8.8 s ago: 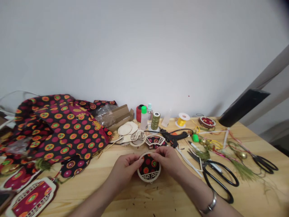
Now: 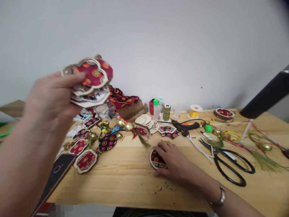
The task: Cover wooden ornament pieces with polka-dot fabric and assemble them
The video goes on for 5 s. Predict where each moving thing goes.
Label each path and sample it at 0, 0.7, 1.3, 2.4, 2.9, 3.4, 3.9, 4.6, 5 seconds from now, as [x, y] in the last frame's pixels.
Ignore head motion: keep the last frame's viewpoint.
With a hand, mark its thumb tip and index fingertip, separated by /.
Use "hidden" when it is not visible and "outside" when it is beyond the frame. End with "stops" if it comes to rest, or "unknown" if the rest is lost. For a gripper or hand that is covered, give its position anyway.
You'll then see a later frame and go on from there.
flower-shaped open wooden frame: hidden [129, 128] [134, 134] [149, 119] [159, 122] [151, 124] [157, 126] stops
round red polka-dot fabric disc: hidden [131, 126] [133, 127] [129, 124] [130, 124] [136, 130] [137, 130] [161, 150] [161, 150]
octagonal wooden ornament with bells and red tassel: hidden [132, 139] [133, 144] [132, 140] [132, 140] [134, 143] [134, 143] [128, 131] [125, 131]
right hand: [156, 176]/[153, 150] [162, 178]/[158, 157] [160, 148]/[163, 150] [149, 121]/[149, 126] [166, 120]/[167, 123] [155, 124]/[157, 127] [150, 129]/[150, 130] [175, 142]/[176, 146] [147, 131]/[142, 129]

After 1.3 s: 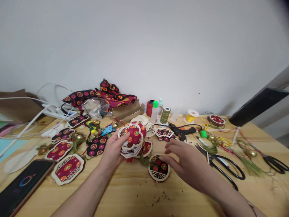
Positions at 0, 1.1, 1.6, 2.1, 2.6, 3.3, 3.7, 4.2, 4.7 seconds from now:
flower-shaped open wooden frame: [131, 138] [149, 122] [158, 126] [150, 127] [156, 130] stops
round red polka-dot fabric disc: [135, 133] [130, 129] [132, 128] [138, 136] [140, 137] [170, 164] stops
octagonal wooden ornament with bells and red tassel: [131, 149] [128, 145] [129, 145] [131, 149] [132, 149] [123, 134] [119, 133] [135, 104] [126, 127]
fan-shaped red polka-dot ornament: [146, 148] [146, 148] [146, 148] [146, 148] [146, 148] [146, 148] [140, 147] [146, 139] [136, 137]
left hand: [131, 134]/[130, 127] [128, 132]/[128, 125] [126, 129]/[125, 125] [131, 134]/[130, 131] [131, 134]/[131, 131] [121, 132]/[121, 123] [119, 136]/[121, 124] [122, 128]/[124, 124] [118, 130]/[122, 136]
right hand: [161, 156]/[163, 157] [148, 124]/[148, 129] [165, 124]/[166, 127] [155, 128]/[155, 131] [149, 134]/[148, 133] [174, 148]/[175, 152] [146, 136]/[140, 132] [140, 106]/[141, 113] [139, 131]/[130, 127]

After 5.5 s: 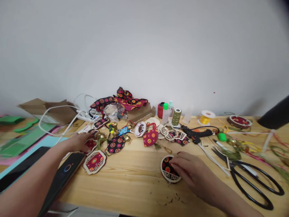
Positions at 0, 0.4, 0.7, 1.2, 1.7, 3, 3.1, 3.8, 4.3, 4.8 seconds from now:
red flower-shaped ornament with bell: [89, 144] [89, 143] [109, 137] [147, 126] [158, 136] [179, 122] [178, 121] [170, 157] [173, 155] [173, 155]
black flower-shaped ornament with wooden frame: [92, 133] [88, 131] [106, 127] [141, 120] [153, 133] [152, 122] [152, 122] [153, 122] [161, 126] [169, 132]
right hand: [175, 165]/[171, 171] [176, 167]/[170, 171] [177, 167]/[171, 171] [171, 132]/[168, 127] [166, 137]/[167, 133] [186, 124]/[184, 128] [186, 123]/[184, 127] [171, 146]/[171, 149] [175, 137]/[171, 135] [173, 135]/[174, 140]

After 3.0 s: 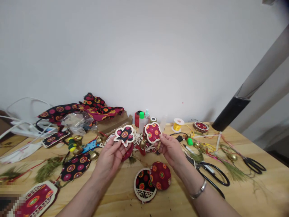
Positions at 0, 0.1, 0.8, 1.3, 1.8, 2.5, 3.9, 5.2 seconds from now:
red flower-shaped ornament with bell: [153, 133] [152, 132] [143, 172] [149, 170] stops
black flower-shaped ornament with wooden frame: [125, 135] [124, 135] [125, 135] [134, 139] [142, 145] [144, 144] [40, 149] [40, 149]
left hand: [122, 140]/[120, 132] [122, 140]/[120, 132] [124, 140]/[121, 133] [131, 145]/[128, 137] [135, 149]/[138, 145] [137, 156]/[137, 147] unknown
right hand: [159, 134]/[158, 138] [159, 134]/[158, 137] [145, 160]/[145, 163] [150, 149]/[147, 147] [148, 146]/[149, 153] [149, 145]/[145, 144] [150, 150]/[146, 152] [147, 154]/[145, 158]

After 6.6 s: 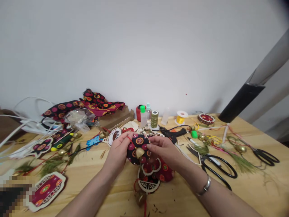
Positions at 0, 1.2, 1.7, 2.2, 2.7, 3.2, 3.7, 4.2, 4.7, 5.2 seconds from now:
black polka-dot fabric-covered ornament with bells: [139, 148] [146, 156] [142, 140] [141, 140] [141, 141] [142, 142] [143, 141] [146, 144] [148, 146] [144, 149]
left hand: [135, 134]/[137, 135] [139, 164]/[152, 148] [147, 155]/[139, 130] [146, 151]/[138, 130] [146, 153]/[139, 132] [146, 154]/[140, 132] [146, 153]/[141, 131] [148, 160]/[145, 134] [149, 160]/[147, 137] [142, 145]/[143, 137]
right hand: [145, 147]/[144, 145] [151, 143]/[144, 140] [145, 150]/[143, 147] [148, 152]/[141, 146] [149, 153]/[143, 151] [150, 154]/[146, 154] [147, 153]/[143, 140] [147, 162]/[144, 132] [151, 162]/[144, 133] [153, 156]/[145, 132]

